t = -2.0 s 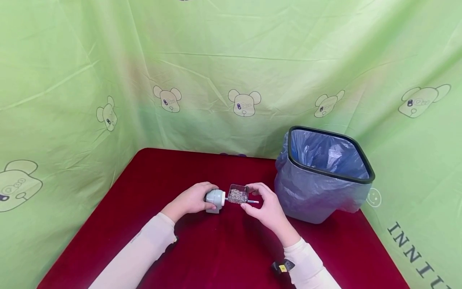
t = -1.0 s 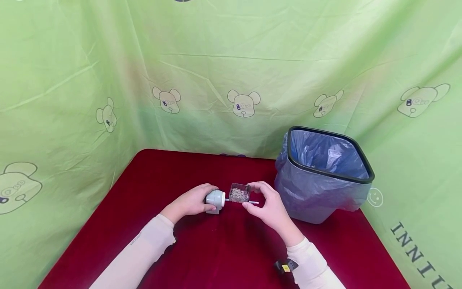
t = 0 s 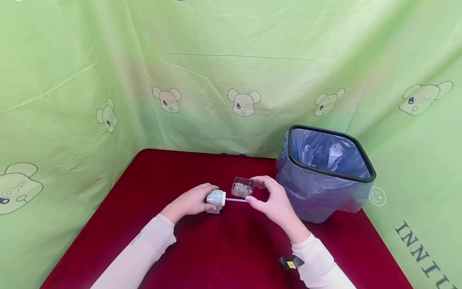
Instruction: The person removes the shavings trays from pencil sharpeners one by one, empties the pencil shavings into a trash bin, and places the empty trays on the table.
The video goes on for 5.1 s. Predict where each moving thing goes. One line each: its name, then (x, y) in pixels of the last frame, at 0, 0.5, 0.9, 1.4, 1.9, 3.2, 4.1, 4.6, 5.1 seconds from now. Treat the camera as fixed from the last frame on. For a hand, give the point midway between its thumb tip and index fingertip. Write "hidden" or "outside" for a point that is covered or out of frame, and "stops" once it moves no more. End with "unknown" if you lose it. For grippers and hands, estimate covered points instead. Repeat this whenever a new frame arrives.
clear plastic shavings tray: (243, 187) (244, 185) (245, 183) (247, 179) (248, 175) (253, 166) (262, 156) (269, 153) (275, 150)
right hand: (254, 191) (255, 188) (257, 186) (259, 182) (260, 179) (267, 168) (277, 158) (284, 154) (288, 150)

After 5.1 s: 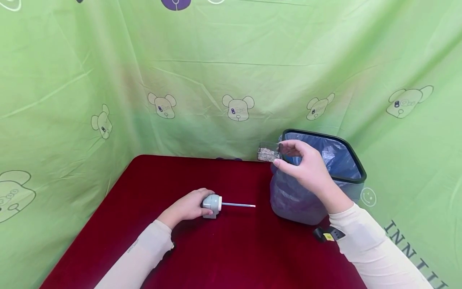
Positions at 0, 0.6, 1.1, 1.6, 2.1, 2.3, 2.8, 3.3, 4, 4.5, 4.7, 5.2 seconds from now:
clear plastic shavings tray: (269, 153) (277, 148) (284, 145) (290, 143) (296, 143) (299, 143) (305, 143) (309, 143) (313, 144) (316, 145) (318, 145) (321, 147)
right hand: (282, 153) (291, 148) (297, 145) (303, 144) (310, 144) (313, 143) (318, 143) (321, 143) (323, 144) (326, 144) stops

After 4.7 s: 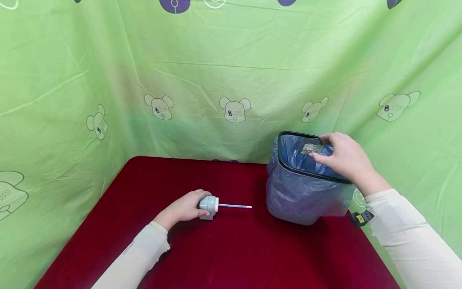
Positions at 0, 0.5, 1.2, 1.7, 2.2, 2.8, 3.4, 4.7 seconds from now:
clear plastic shavings tray: (313, 147) (315, 149) (318, 150) (321, 151) stops
right hand: (321, 147) (324, 147) (326, 150) (328, 152) stops

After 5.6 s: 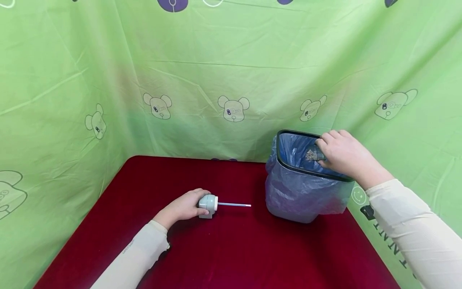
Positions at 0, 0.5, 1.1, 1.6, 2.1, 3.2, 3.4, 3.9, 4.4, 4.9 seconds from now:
right hand: (325, 153) (323, 154) (326, 154) (328, 152) (327, 151) (322, 147) (322, 147) (321, 146) (320, 146) (317, 145)

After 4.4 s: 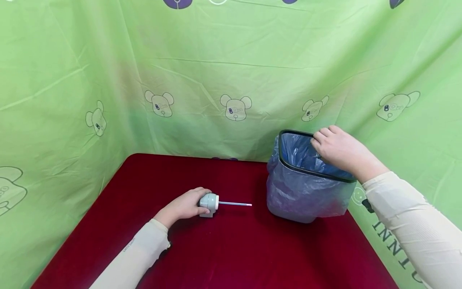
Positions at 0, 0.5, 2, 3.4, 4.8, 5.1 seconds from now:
right hand: (322, 146) (319, 145) (314, 149) (310, 151) (320, 152) (320, 151)

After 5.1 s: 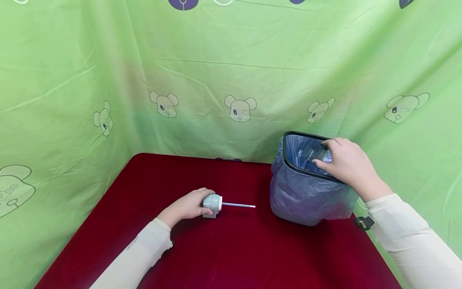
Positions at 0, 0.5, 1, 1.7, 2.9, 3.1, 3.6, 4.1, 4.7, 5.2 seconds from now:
clear plastic shavings tray: (318, 153) (317, 153) (315, 152) (311, 150) (300, 146) (297, 145) (290, 145) (283, 145) (272, 146) (264, 147)
right hand: (326, 153) (325, 152) (325, 152) (323, 150) (312, 146) (309, 146) (302, 147) (295, 146) (285, 145) (277, 147)

